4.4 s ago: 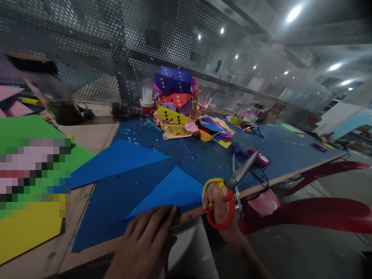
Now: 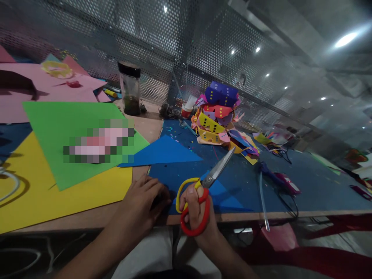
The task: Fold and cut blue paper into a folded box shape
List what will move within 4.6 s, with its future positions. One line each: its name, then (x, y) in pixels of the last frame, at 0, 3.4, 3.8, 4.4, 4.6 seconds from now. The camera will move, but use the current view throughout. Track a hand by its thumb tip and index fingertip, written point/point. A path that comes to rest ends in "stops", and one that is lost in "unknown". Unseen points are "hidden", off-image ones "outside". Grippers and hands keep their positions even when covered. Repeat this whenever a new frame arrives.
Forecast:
scissors with red and yellow handles: (205, 184) (189, 174) (204, 164) (229, 165) (232, 166)
blue paper triangle: (215, 193) (213, 193) (190, 194) (206, 191) (206, 192)
left hand: (167, 196)/(165, 202) (203, 233)/(216, 214) (197, 237)/(212, 213) (196, 232)/(211, 210) (195, 232)/(211, 210)
right hand: (189, 188)/(181, 206) (168, 189)/(166, 196) (189, 173)/(195, 185) (231, 170)/(231, 165) (235, 172)/(234, 165)

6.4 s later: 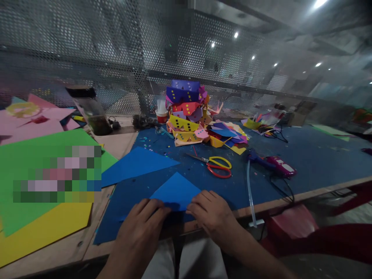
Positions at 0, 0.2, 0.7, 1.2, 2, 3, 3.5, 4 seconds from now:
left hand: (162, 213)/(171, 210) (162, 211)/(170, 211) (161, 208)/(165, 212) (156, 203)/(162, 209) (151, 204)/(155, 209) (150, 203)/(151, 208) (146, 203)/(149, 208) (146, 204)/(148, 207)
right hand: (188, 210)/(189, 211) (189, 210)/(188, 211) (186, 205)/(187, 207) (184, 208)/(182, 206) (182, 201)/(182, 202) (193, 199)/(193, 201) (198, 200)/(197, 203) (205, 201)/(204, 201)

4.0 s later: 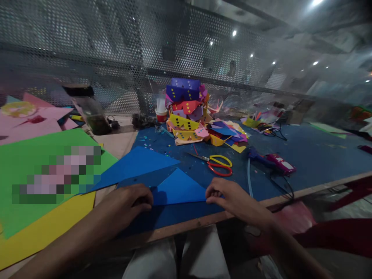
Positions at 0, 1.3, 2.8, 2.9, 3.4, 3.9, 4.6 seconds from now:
scissors with red and yellow handles: (211, 161) (211, 161) (211, 161) (211, 161) (211, 161) (209, 160) (237, 164)
left hand: (148, 203)/(149, 206) (139, 206)/(132, 204) (184, 231)/(181, 203) (181, 228)/(181, 204) (184, 227)/(183, 203) stops
right hand: (206, 199)/(206, 199) (204, 196)/(214, 190) (196, 205)/(188, 200) (192, 207)/(184, 200) (193, 210)/(184, 200) (219, 166)/(219, 163) (218, 171)/(220, 179)

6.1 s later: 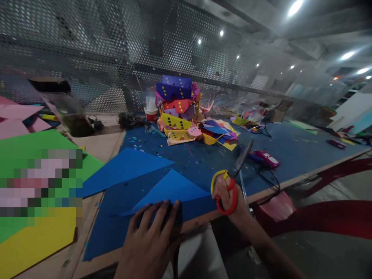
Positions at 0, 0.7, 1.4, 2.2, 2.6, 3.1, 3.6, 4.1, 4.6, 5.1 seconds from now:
scissors with red and yellow handles: (232, 176) (213, 180) (204, 181) (181, 180) (186, 179) (175, 182) (176, 183) (166, 184) (152, 185) (139, 184)
blue paper triangle: (172, 189) (172, 188) (171, 191) (166, 191) (164, 192) (163, 191) (161, 193) (161, 189) (174, 188) (172, 188)
left hand: (183, 229)/(179, 203) (181, 229)/(179, 204) (142, 239)/(148, 210) (144, 241)/(148, 210) (128, 232)/(140, 214) (125, 229)/(141, 213) (117, 218)/(126, 213) (123, 209)/(124, 214) stops
right hand: (215, 177)/(215, 195) (201, 181)/(203, 200) (188, 185)/(191, 204) (172, 185)/(174, 208) (175, 183)/(176, 208) (160, 188)/(164, 211) (164, 189)/(169, 212) (151, 191)/(154, 216) (140, 191)/(145, 216) (129, 192)/(135, 217)

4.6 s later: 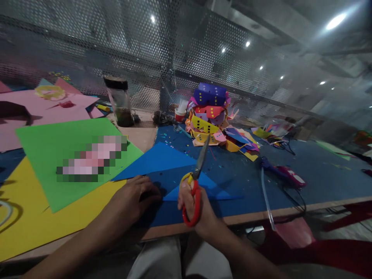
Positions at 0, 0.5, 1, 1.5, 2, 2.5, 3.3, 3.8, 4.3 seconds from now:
scissors with red and yellow handles: (195, 177) (184, 174) (188, 173) (170, 173) (175, 173) (207, 176) (248, 179) (232, 166) (234, 166)
blue paper triangle: (202, 185) (200, 185) (201, 185) (200, 189) (199, 188) (189, 186) (197, 188) (199, 187) (201, 186)
left hand: (160, 195)/(159, 199) (158, 195)/(159, 199) (154, 194)/(153, 193) (153, 194)/(148, 197) (152, 194)/(147, 199) (153, 195)/(149, 198) (154, 195)/(148, 196) (158, 194)/(157, 197) (173, 205)/(176, 196)
right hand: (182, 181)/(181, 204) (173, 180)/(173, 202) (170, 178)/(170, 201) (161, 180)/(162, 200) (160, 180)/(161, 202) (194, 180)/(193, 202) (235, 182)/(235, 200) (233, 171)/(236, 167) (217, 198)/(217, 196)

